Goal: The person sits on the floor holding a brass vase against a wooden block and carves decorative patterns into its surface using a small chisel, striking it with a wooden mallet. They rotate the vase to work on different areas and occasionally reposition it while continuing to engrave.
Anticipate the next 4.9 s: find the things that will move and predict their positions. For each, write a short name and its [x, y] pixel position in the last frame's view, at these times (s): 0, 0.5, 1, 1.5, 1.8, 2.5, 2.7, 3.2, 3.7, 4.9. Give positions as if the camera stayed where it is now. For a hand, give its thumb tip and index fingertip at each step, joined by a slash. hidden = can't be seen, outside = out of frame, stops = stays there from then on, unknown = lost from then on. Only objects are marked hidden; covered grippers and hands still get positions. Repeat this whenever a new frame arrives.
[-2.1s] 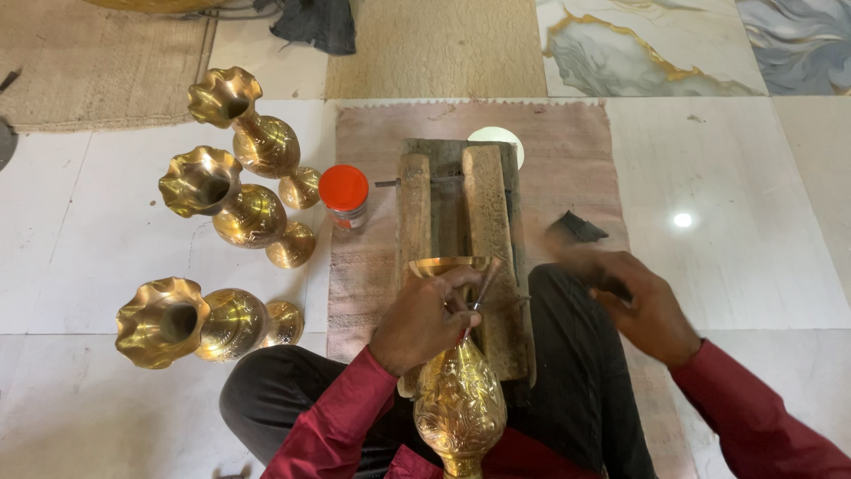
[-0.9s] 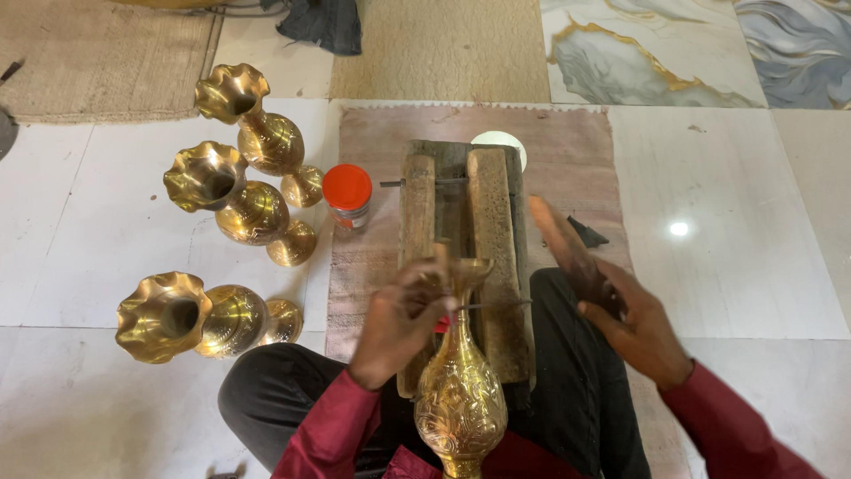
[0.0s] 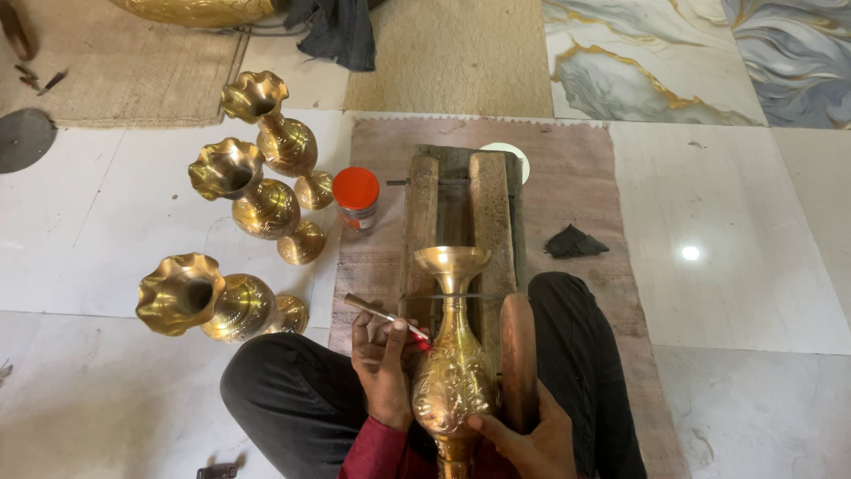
small metal chisel: [384, 315] [400, 307] [477, 297] [483, 297] [490, 300] [478, 297] [483, 296] [469, 293] [479, 295] [479, 298]
wooden mallet stick: [519, 357] [512, 360] [566, 301] [553, 280] [587, 289] [604, 267] [565, 279] [581, 274] [578, 248] [565, 272]
left hand: [398, 323]/[376, 302] [416, 319]/[399, 291] [473, 322]/[479, 285] [473, 319]/[483, 284] [482, 329]/[496, 286] [476, 318]/[492, 274] [474, 320]/[494, 277] [465, 316]/[473, 283] [471, 318]/[481, 286] [476, 322]/[488, 284]
right hand: [474, 412]/[497, 383] [499, 413]/[503, 395] [586, 352]/[590, 299] [591, 320]/[583, 264] [600, 331]/[598, 279] [609, 320]/[620, 266] [613, 316]/[605, 265] [612, 320]/[601, 262] [609, 293]/[593, 237] [621, 310]/[607, 256]

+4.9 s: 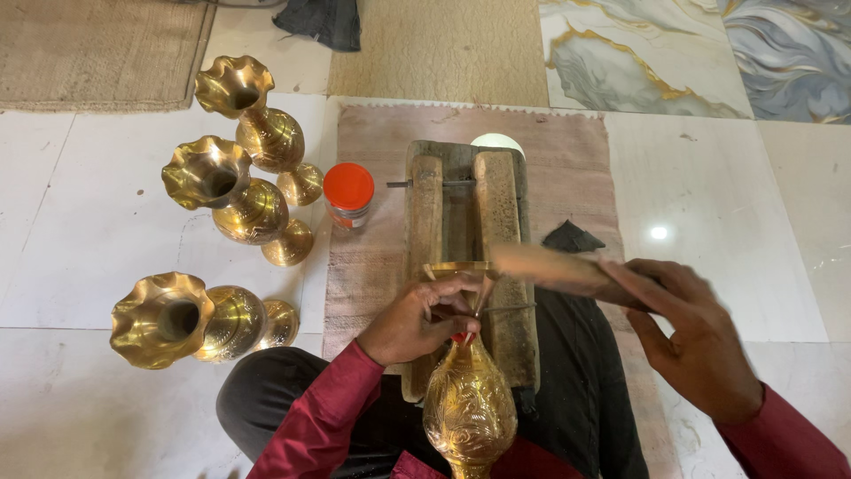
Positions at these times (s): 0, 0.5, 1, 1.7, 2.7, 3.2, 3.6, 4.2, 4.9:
small metal chisel: [480, 301] [467, 286] [460, 290] [460, 289] [448, 287] [451, 290] [452, 291] [473, 297] [476, 295]
wooden mallet stick: [569, 274] [573, 286] [542, 241] [513, 237] [525, 205] [514, 230] [542, 197] [552, 263] [595, 231]
left hand: [477, 326]/[489, 286] [465, 307]/[473, 282] [467, 316]/[461, 279] [466, 312]/[457, 270] [458, 312]/[444, 267] [461, 314]/[449, 269] [456, 316]/[448, 271] [471, 325]/[477, 282] [476, 326]/[486, 282]
right hand: [625, 313]/[613, 260] [620, 325]/[605, 270] [581, 283]/[572, 228] [556, 259]/[527, 211] [559, 254]/[546, 192] [567, 250]/[523, 203] [579, 255]/[535, 202] [594, 307]/[579, 245] [602, 289]/[596, 227]

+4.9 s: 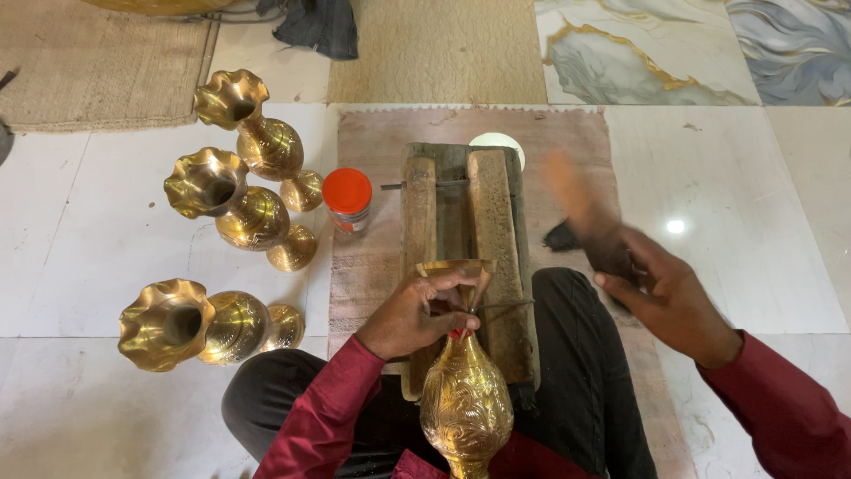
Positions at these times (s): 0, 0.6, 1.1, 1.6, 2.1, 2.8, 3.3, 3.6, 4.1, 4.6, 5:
small metal chisel: [476, 294] [474, 295] [488, 295] [489, 296] [491, 296] [484, 298] [505, 305] [508, 307] [498, 304] [487, 305] [486, 308]
wooden mallet stick: [593, 226] [585, 258] [588, 267] [597, 265] [609, 255] [567, 294] [597, 291] [610, 294] [600, 290] [612, 263] [608, 264]
left hand: [477, 324]/[485, 281] [470, 325]/[482, 283] [484, 318]/[492, 272] [484, 321]/[495, 273] [486, 326]/[498, 277] [484, 320]/[494, 280] [487, 322]/[512, 296] [492, 324]/[516, 298] [491, 327]/[508, 293] [478, 327]/[501, 296] [477, 323]/[499, 300]
right hand: [603, 284]/[595, 222] [611, 286]/[597, 237] [605, 318]/[604, 260] [606, 307]/[604, 254] [608, 308]/[610, 257] [587, 340]/[588, 285] [596, 345]/[609, 298] [604, 341]/[615, 290] [616, 339]/[622, 288] [626, 312]/[634, 257] [626, 303]/[609, 256]

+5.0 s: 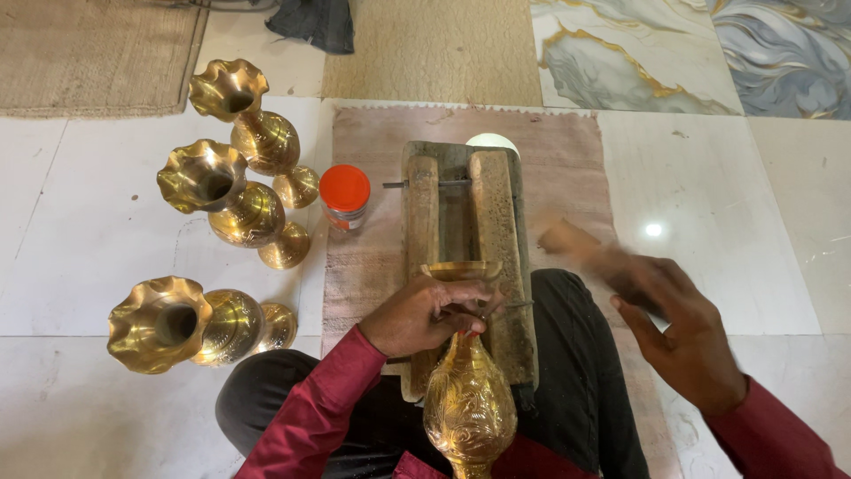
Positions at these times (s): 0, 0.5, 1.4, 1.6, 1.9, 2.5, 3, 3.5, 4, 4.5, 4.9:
small metal chisel: [484, 309] [482, 308] [473, 286] [474, 286] [475, 286] [478, 285] [479, 289] [481, 290] [460, 284] stops
wooden mallet stick: [605, 266] [593, 273] [550, 247] [567, 233] [579, 221] [563, 249] [588, 231] [613, 219] [553, 251] [564, 211] [551, 233]
left hand: [475, 323]/[498, 301] [477, 330]/[493, 298] [472, 316]/[472, 268] [472, 315]/[472, 268] [471, 317]/[468, 274] [476, 318]/[483, 273] [478, 319]/[486, 271] [481, 317]/[486, 270] [464, 315]/[465, 273] stops
right hand: [621, 305]/[606, 259] [622, 305]/[612, 254] [583, 299]/[569, 243] [585, 285]/[572, 228] [588, 276]/[583, 230] [596, 283]/[585, 230] [599, 283]/[595, 231] [605, 280]/[609, 230] [600, 289]/[576, 232] [586, 251]/[570, 197] [595, 253]/[563, 204]

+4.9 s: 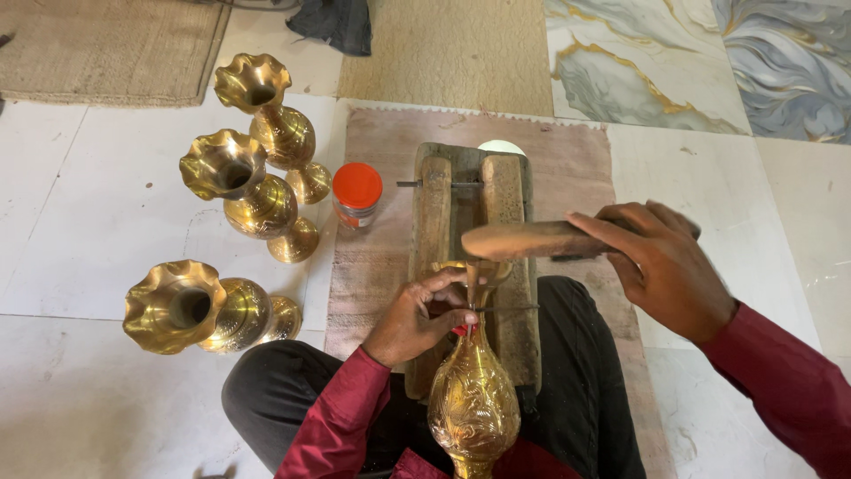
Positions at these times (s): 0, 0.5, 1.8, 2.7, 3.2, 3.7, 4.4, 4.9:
small metal chisel: [472, 287] [475, 291] [378, 334] [467, 276] [483, 280] stops
wooden mallet stick: [558, 239] [551, 232] [562, 368] [577, 313] [583, 265] [564, 264] [599, 248] [600, 243]
left hand: [472, 318]/[478, 276] [473, 318]/[481, 271] [396, 344]/[369, 315] [466, 302]/[469, 263] [478, 305]/[488, 262] stops
right hand: [601, 261]/[573, 211] [600, 263]/[577, 213] [523, 412]/[532, 403] [572, 372]/[577, 327] [597, 316]/[602, 262] [594, 300]/[588, 249] [606, 303]/[611, 250] [607, 300]/[616, 247]

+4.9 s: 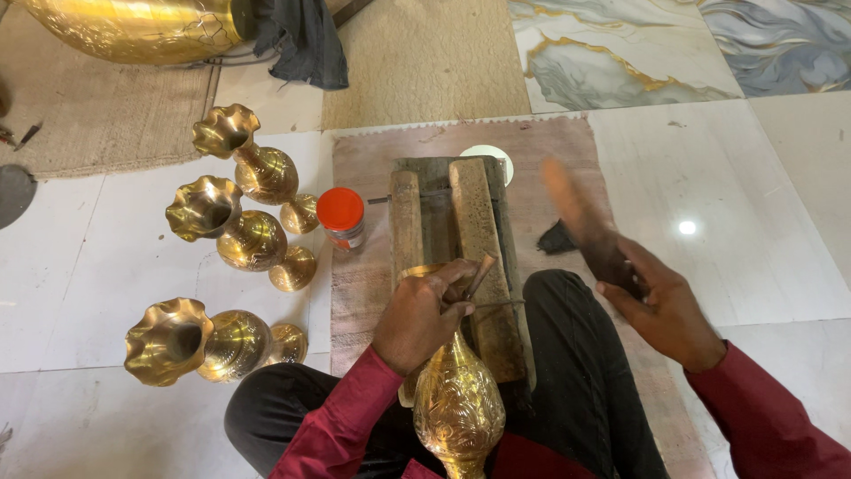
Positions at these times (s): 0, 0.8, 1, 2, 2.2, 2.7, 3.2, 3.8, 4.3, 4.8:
wooden mallet stick: [589, 230] [567, 256] [602, 225] [567, 244] [582, 228] [564, 244] [569, 241] [542, 234] [550, 231] [536, 244]
left hand: [474, 308]/[478, 262] [476, 308]/[480, 266] [472, 307]/[481, 267] [475, 312]/[479, 266] [476, 313]/[478, 265] [474, 312]/[478, 266] [472, 312]/[477, 264] [471, 313]/[477, 271] [468, 311]/[475, 270] [467, 315]/[468, 284]
right hand: [606, 287]/[606, 232] [615, 284]/[608, 232] [612, 282]/[612, 225] [622, 268]/[609, 218] [621, 268]/[610, 214] [621, 264]/[595, 209] [631, 260]/[584, 219] [606, 252]/[574, 207] [620, 252]/[580, 205] [599, 255]/[558, 208]

